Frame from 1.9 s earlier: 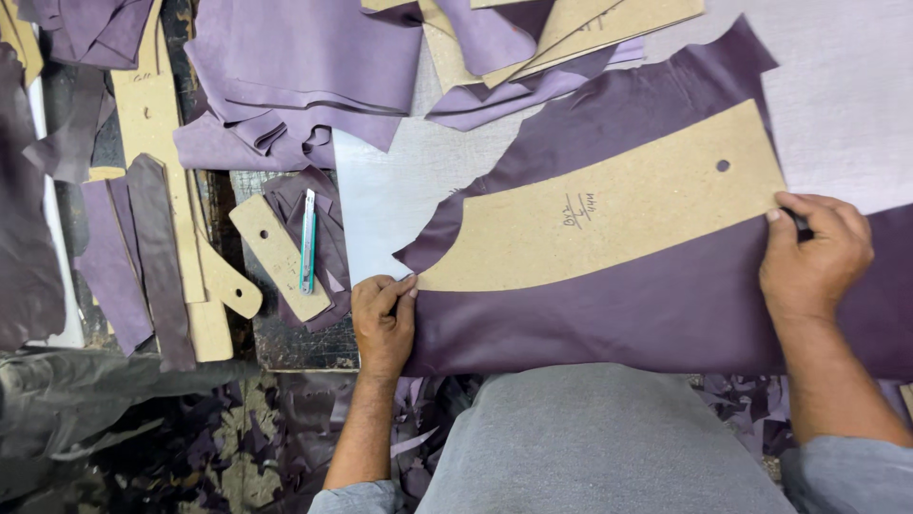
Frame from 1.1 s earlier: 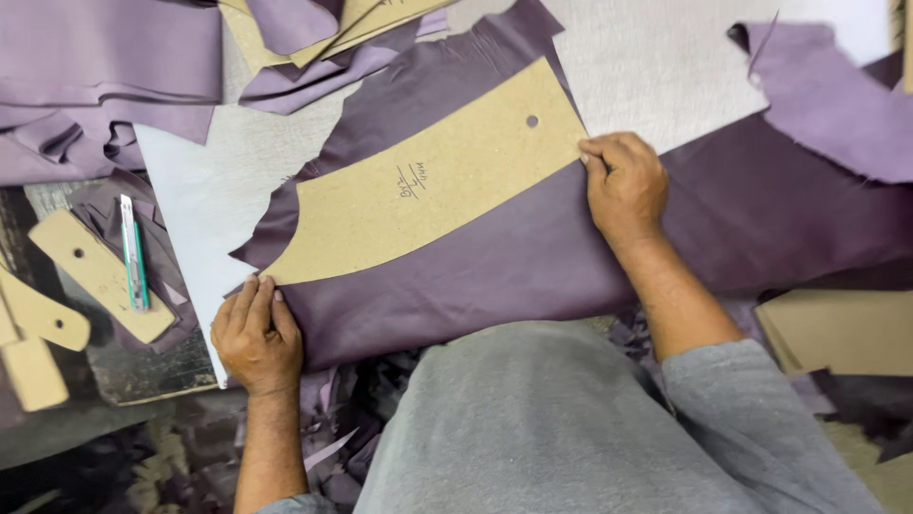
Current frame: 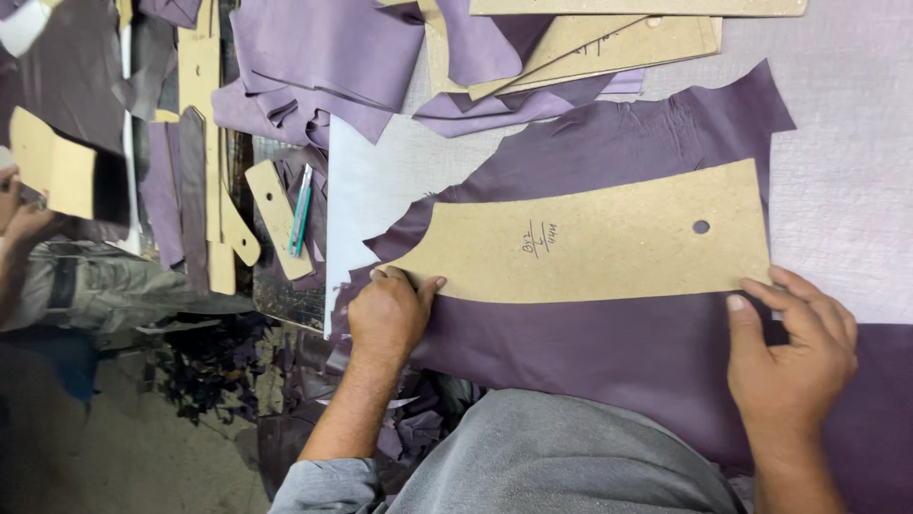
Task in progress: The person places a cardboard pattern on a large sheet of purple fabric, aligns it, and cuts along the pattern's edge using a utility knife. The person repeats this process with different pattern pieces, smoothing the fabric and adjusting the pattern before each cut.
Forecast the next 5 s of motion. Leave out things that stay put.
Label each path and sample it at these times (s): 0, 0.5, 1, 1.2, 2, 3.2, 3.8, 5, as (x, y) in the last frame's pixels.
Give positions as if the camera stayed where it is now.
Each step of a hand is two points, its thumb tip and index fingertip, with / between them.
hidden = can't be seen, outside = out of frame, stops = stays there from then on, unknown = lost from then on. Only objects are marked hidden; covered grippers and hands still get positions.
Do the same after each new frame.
curved cardboard pattern: (585, 240) (502, 264) (500, 261) (561, 251) (563, 245) stops
teal utility knife: (301, 211) (301, 211) (301, 211) (301, 211) (301, 211) (282, 174) (695, 192) (615, 180)
left hand: (441, 280)/(388, 276) (432, 283)/(385, 293) (435, 291)/(388, 298) (435, 290)/(386, 291) (402, 294)/(388, 276) (291, 165)/(287, 159) (718, 260)/(742, 254) (683, 192)/(702, 175)
right hand: (741, 307)/(752, 297) (563, 446)/(571, 433) (548, 475)/(544, 470) (667, 412)/(680, 387) (738, 292)/(744, 287) (583, 305)/(623, 257) (577, 306)/(612, 251) (586, 305)/(627, 256)

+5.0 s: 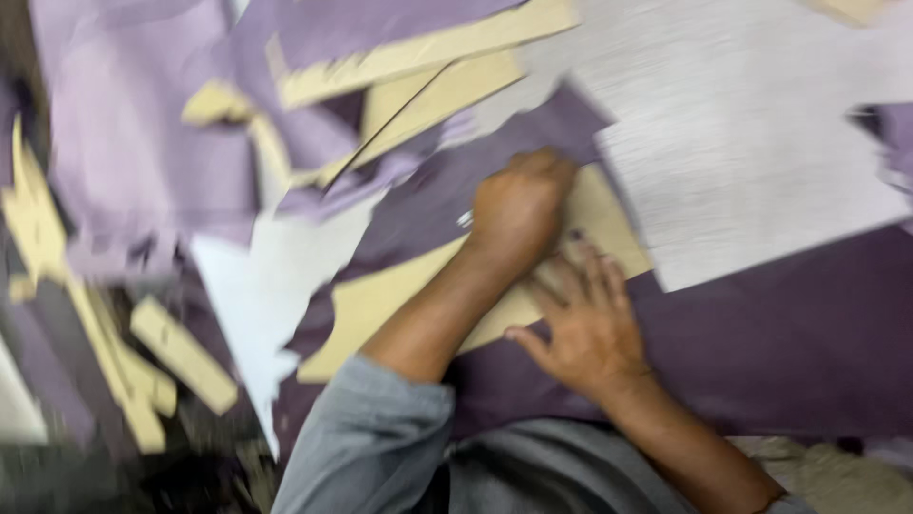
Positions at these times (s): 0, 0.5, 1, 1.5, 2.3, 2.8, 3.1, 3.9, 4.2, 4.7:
teal utility knife: (492, 207) (292, 293) (233, 367) (318, 473) (583, 310) (481, 339) (389, 364) (248, 371) (290, 419) (321, 407)
left hand: (555, 199)/(564, 179) (333, 295)/(345, 279) (248, 361)/(243, 347) (329, 462)/(316, 445) (636, 300)/(642, 258) (532, 334)/(537, 302) (431, 370)/(440, 341) (267, 368)/(269, 357) (288, 417)/(281, 395) (325, 392)/(307, 368)
right hand: (512, 332)/(531, 272) (541, 319)/(561, 253) (504, 321)/(514, 266) (555, 257)/(508, 219) (522, 233)/(462, 236) (562, 225)/(466, 224) (596, 215)/(498, 201) (433, 294)/(375, 248) (371, 406)/(338, 346) (363, 422)/(323, 362)

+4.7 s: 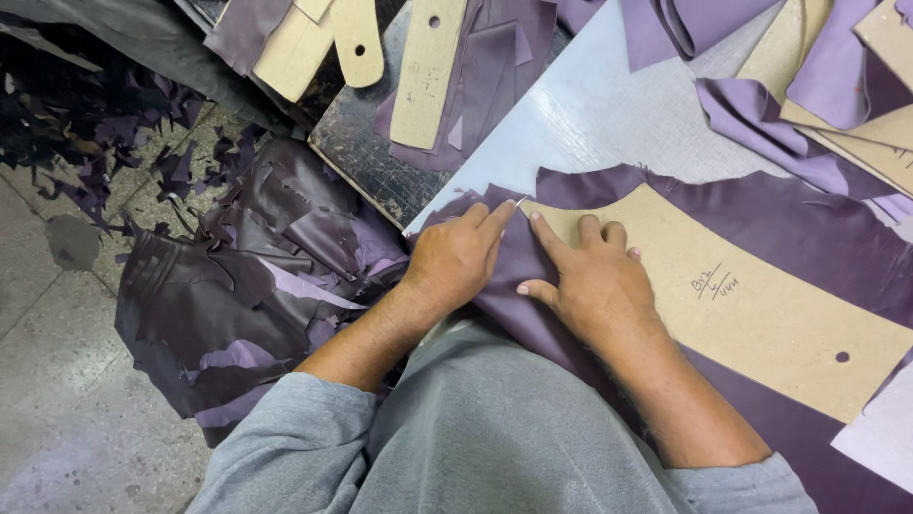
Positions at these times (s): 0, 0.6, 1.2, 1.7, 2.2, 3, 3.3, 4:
teal utility knife: (478, 240) (460, 240) (566, 240) (588, 218) (525, 219) (515, 173) (527, 124) (583, 258)
ragged purple fabric strip: (799, 236) (799, 236) (799, 236) (799, 236) (799, 236) (799, 236) (799, 236) (749, 232)
small purple fabric scrap: hidden hidden hidden hidden (591, 187) (581, 190) (570, 143) hidden
left hand: (498, 235)/(508, 202) (473, 244)/(497, 210) (575, 239)/(584, 214) (610, 229)/(618, 188) (549, 225)/(556, 219) (532, 197)/(530, 163) (535, 134)/(528, 123) (601, 247)/(607, 229)
right hand: (519, 295)/(534, 217) (517, 298)/(528, 209) (607, 273)/(645, 212) (602, 278)/(643, 213) (600, 279)/(643, 216) (592, 278)/(636, 217) (592, 275)/(633, 216) outside

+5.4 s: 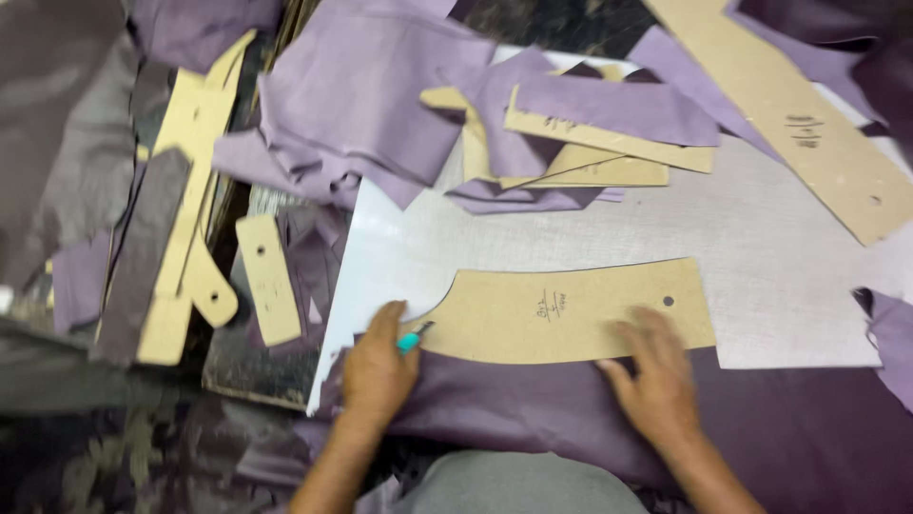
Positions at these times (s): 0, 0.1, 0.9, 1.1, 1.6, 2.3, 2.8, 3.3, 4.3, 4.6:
curved cardboard pattern: (571, 311) (569, 314) (553, 319) (511, 317) (434, 133) (599, 81) (604, 104) stops
teal utility knife: (405, 343) (439, 333) (447, 290) (407, 272) (344, 175) (525, 104) (277, 240) (311, 235) (319, 261) (319, 261)
large dark purple fabric sheet: (699, 421) (699, 421) (699, 421) (699, 421) (699, 421) (699, 421) (699, 421) (699, 421) (712, 459) (779, 451)
curved purple fabric panel: hidden hidden (571, 271) (558, 268) (392, 93) (610, 37) (600, 71) stops
left hand: (414, 338)/(399, 301) (445, 332)/(430, 292) (471, 311)/(454, 294) (436, 290)/(423, 270) (367, 114)/(368, 101) (519, 89)/(528, 81) (290, 232)/(276, 218) (318, 242)/(302, 224) (397, 364)/(352, 337) (390, 354)/(375, 357)
right hand: (596, 367)/(611, 328) (628, 362)/(660, 323) (646, 356)/(696, 324) (650, 358)/(695, 329) (648, 356)/(690, 328) (660, 354)/(695, 330) (660, 356)/(694, 332) (680, 332)/(709, 320) (870, 358)/outside outside

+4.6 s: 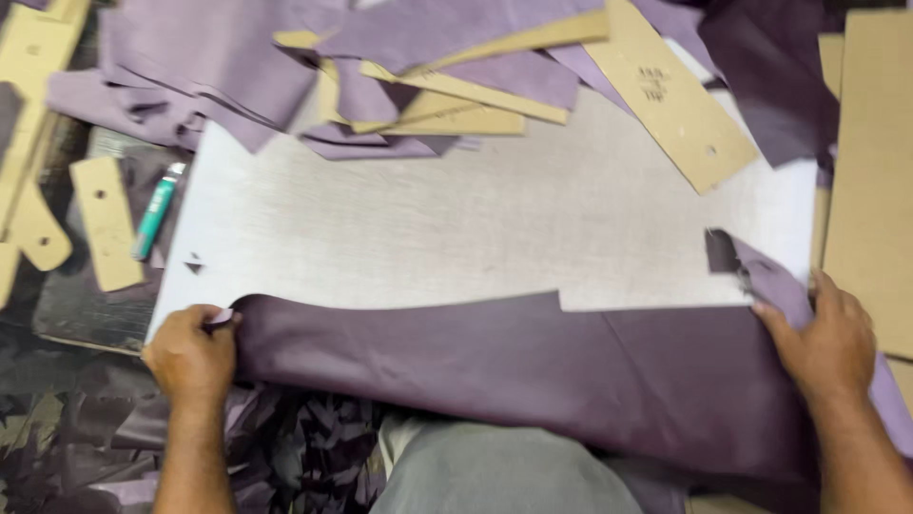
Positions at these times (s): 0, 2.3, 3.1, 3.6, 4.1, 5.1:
large dark purple fabric sheet: (535, 371) (548, 345) (547, 332) stops
left hand: (233, 307)/(213, 309) (271, 242)/(273, 231) (348, 320)/(331, 260) (281, 288)/(238, 238) (281, 291)/(241, 241) (250, 273)/(223, 245)
right hand: (754, 300)/(816, 280) (777, 293)/(860, 250) (260, 435)/(261, 374) (472, 314)/(504, 257) (555, 331)/(625, 299) (602, 329)/(658, 305)

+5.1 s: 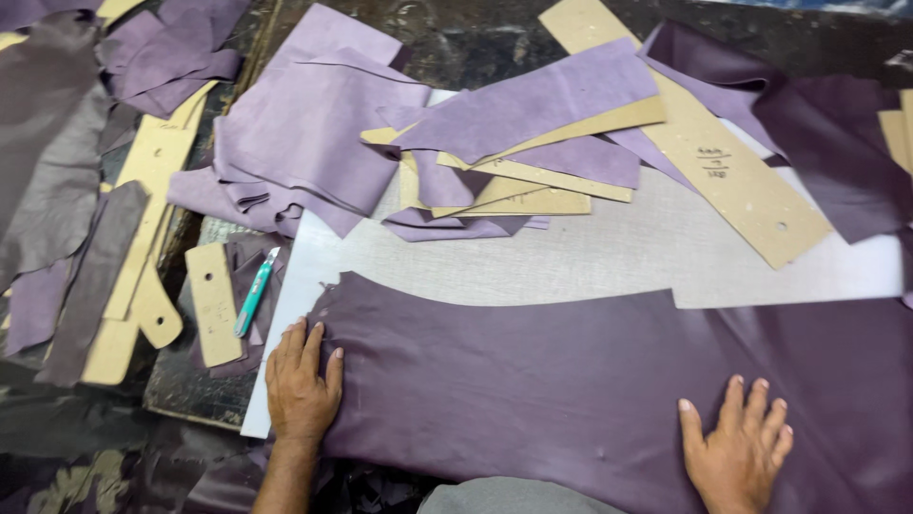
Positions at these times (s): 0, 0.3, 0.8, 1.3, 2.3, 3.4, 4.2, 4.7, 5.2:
curved cardboard pattern: (531, 140) (531, 140) (531, 140) (531, 140) (531, 140) (608, 103) (570, 136) stops
curved purple fabric panel: (531, 106) (531, 106) (531, 106) (531, 106) (531, 106) (612, 69) (607, 119) stops
long tapered cardboard pattern: (692, 140) (692, 140) (692, 140) (692, 140) (692, 140) (692, 140) (687, 112) (676, 252) (667, 361)
left hand: (339, 351)/(317, 325) (337, 353)/(314, 325) (345, 332)/(319, 308) (346, 343)/(320, 318) (338, 352)/(316, 325) (336, 349)/(316, 325) (338, 345)/(319, 323) (333, 347)/(308, 325) (313, 375)/(285, 359)
right hand: (683, 404)/(741, 379) (681, 398)/(739, 371) (725, 332)/(790, 297) (745, 243)/(813, 182) (742, 225)/(785, 174) (742, 122)/(751, 121) (735, 219)/(815, 156) unknown

